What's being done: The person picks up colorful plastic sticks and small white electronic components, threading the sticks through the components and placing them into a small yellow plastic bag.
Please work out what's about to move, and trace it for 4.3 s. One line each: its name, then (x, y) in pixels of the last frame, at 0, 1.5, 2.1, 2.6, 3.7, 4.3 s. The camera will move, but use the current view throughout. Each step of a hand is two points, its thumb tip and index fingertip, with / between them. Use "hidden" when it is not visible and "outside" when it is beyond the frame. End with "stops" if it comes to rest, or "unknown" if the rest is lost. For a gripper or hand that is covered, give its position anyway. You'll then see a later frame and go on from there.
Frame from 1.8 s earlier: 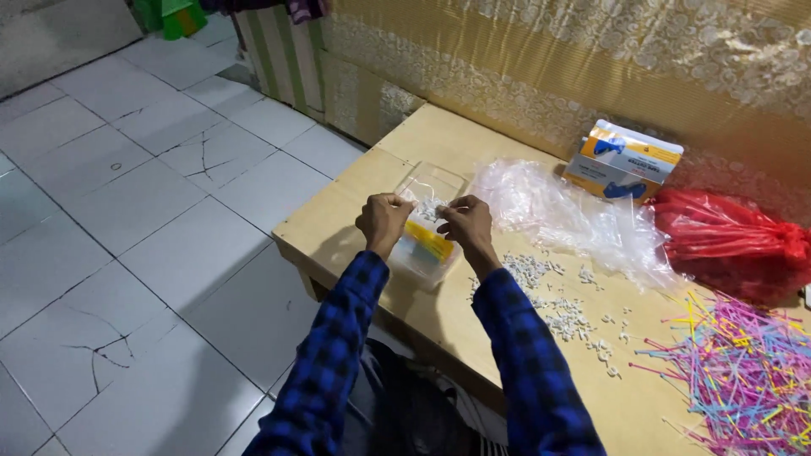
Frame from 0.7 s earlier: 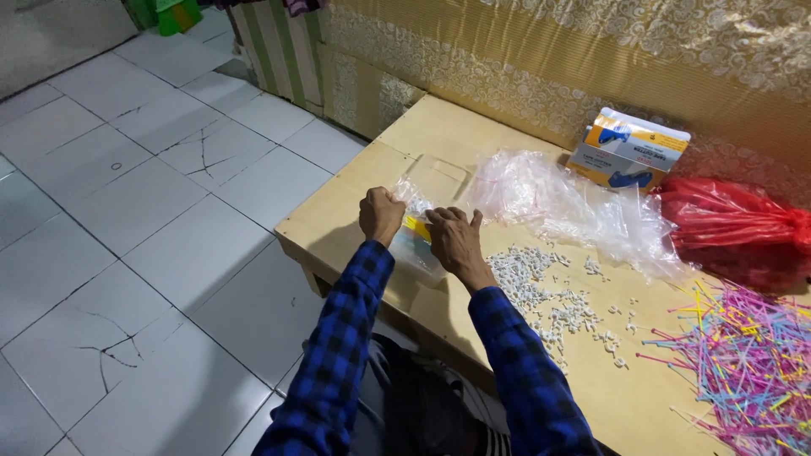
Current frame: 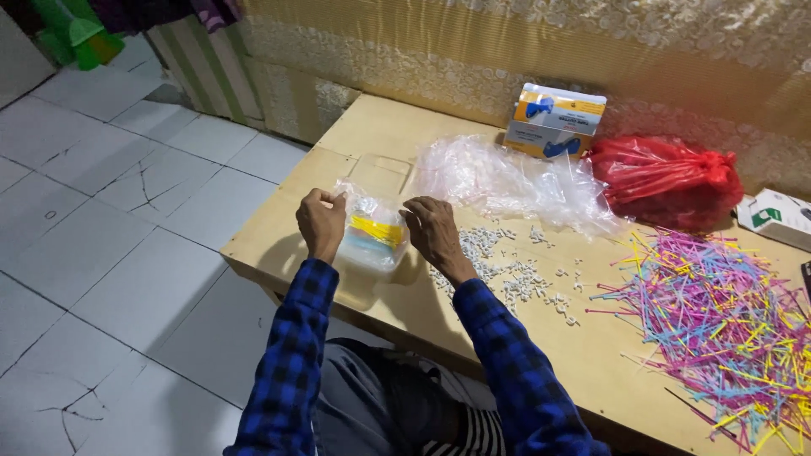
clear zip bag: hidden (543, 210) (572, 231) (580, 253) (588, 253) (596, 255)
left hand: (341, 199)/(335, 205) (527, 233)/(540, 223) (559, 208)/(554, 210) (566, 241)/(557, 238) (569, 240)/(570, 234) (600, 280)/(586, 253)
right hand: (403, 213)/(402, 204) (561, 204)/(559, 200) (590, 235)/(598, 234) (595, 260)/(593, 257) (637, 255)/(625, 255) (612, 262)/(610, 261)

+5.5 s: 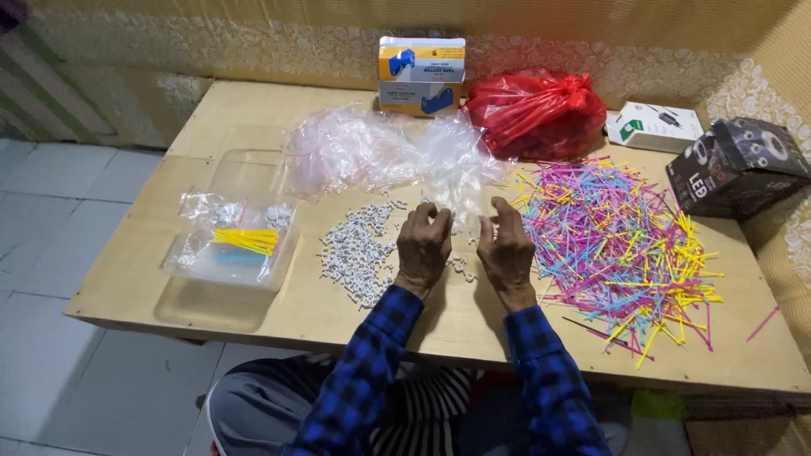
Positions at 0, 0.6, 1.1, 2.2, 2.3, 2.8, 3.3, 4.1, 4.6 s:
clear zip bag: (465, 213) (488, 230) (503, 244) (506, 256) (506, 254) (504, 253) (499, 251) stops
left hand: (449, 214)/(443, 221) (471, 223)/(466, 226) (499, 242)/(498, 211) (485, 249)/(487, 250) (483, 250)/(486, 250) (481, 249)/(482, 247) (472, 244)/(474, 242) stops
right hand: (486, 214)/(493, 201) (513, 235)/(499, 226) (519, 250)/(516, 248) (566, 242)/(560, 223) (591, 243)/(587, 232) (581, 243)/(570, 236) (590, 226)/(584, 220) (542, 227)/(551, 228) (575, 217)/(574, 208)

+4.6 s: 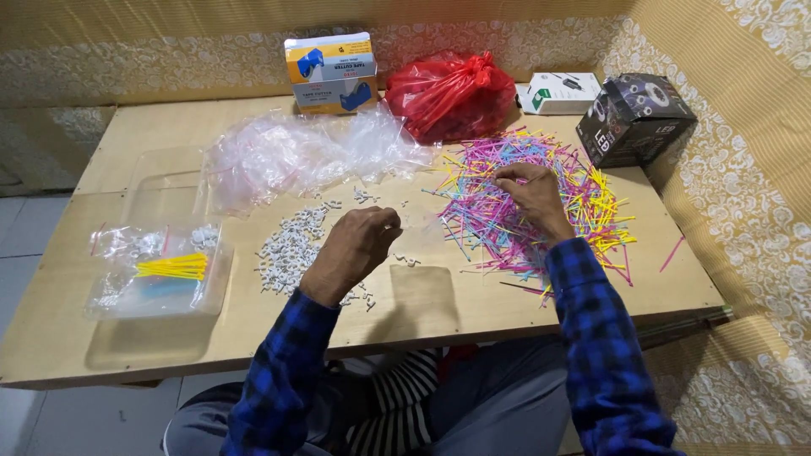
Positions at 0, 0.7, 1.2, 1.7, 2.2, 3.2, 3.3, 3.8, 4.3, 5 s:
few pink plastic sticks: hidden hidden hidden hidden hidden (507, 179) (505, 180) (498, 211) (494, 217) (427, 228)
right hand: (497, 187)/(494, 178) (506, 201)/(503, 194) (493, 195)/(477, 190) (484, 190)/(487, 192) (479, 203)/(475, 198) (507, 184)/(504, 173) (507, 185)/(504, 176) (510, 213)/(501, 212) (508, 226)/(503, 223) (442, 217)/(430, 216)

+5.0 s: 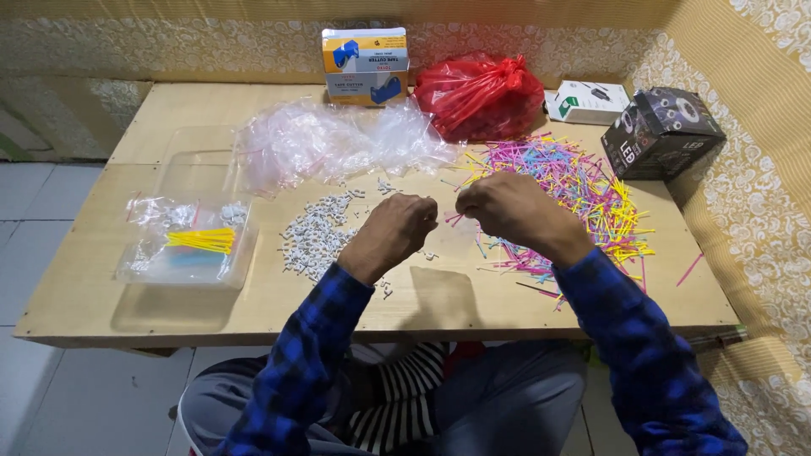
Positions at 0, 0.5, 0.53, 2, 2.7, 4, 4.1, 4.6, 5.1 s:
few pink plastic sticks: (454, 219) (451, 241) stops
few pink plastic sticks: hidden hidden hidden hidden hidden hidden (501, 216) (540, 175) (476, 193)
right hand: (470, 210)/(458, 208) (469, 219)/(456, 210) (476, 214)/(463, 206) (544, 209)/(534, 204) (527, 216)/(521, 210) (500, 227)/(499, 224) (507, 223)/(504, 222) (537, 187)/(536, 175) (473, 200)/(475, 190)

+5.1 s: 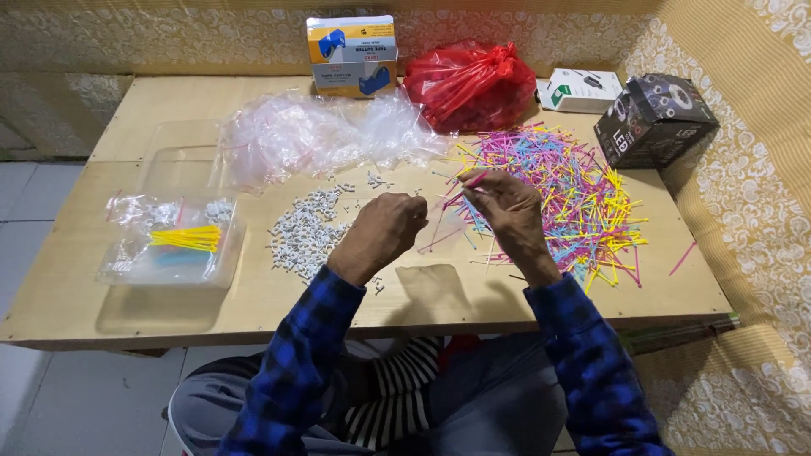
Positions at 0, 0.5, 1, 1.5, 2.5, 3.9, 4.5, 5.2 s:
few pink plastic sticks: (465, 187) (441, 225) hidden hidden hidden hidden hidden hidden
few pink plastic sticks: hidden hidden hidden (527, 191) (527, 209) (432, 227) hidden hidden
right hand: (463, 195)/(464, 185) (475, 197)/(472, 192) (506, 208)/(499, 206) (530, 193)/(523, 189) (528, 221)/(525, 224) (444, 211)/(436, 208) (496, 194)/(496, 197) (519, 217)/(503, 209)

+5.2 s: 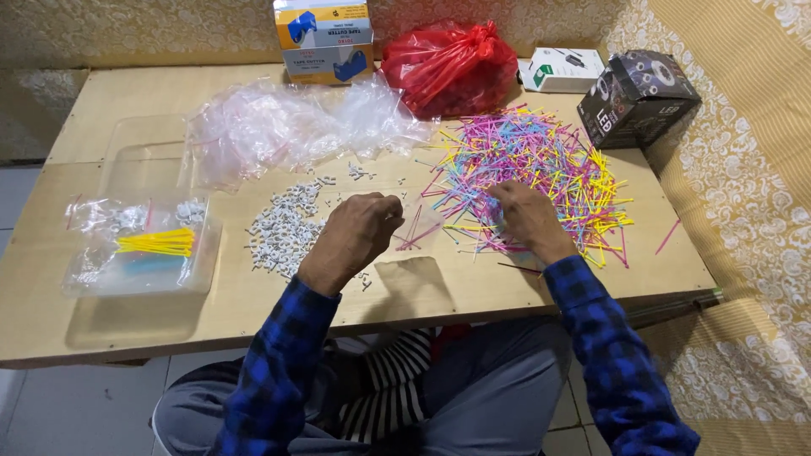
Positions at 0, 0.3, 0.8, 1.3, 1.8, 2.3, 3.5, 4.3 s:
clear zip bag: (419, 224) (420, 225) (420, 223) (422, 225) (423, 223) (423, 223) (436, 227) (450, 219)
few pink plastic sticks: hidden hidden (500, 190) (507, 174) (491, 173) (423, 212) hidden hidden
left hand: (398, 221)/(399, 221) (399, 222)/(402, 221) (397, 222)/(399, 220) (398, 223)/(400, 222) (399, 220)/(404, 218) (404, 220)/(407, 218) (414, 223)/(412, 222) (429, 217)/(427, 214)
right hand: (501, 203)/(485, 195) (481, 207)/(494, 210) (499, 194)/(501, 186) (501, 180)/(505, 175) (493, 177)/(495, 172) (431, 214)/(427, 200) (509, 204)/(502, 194) (539, 167)/(536, 156)

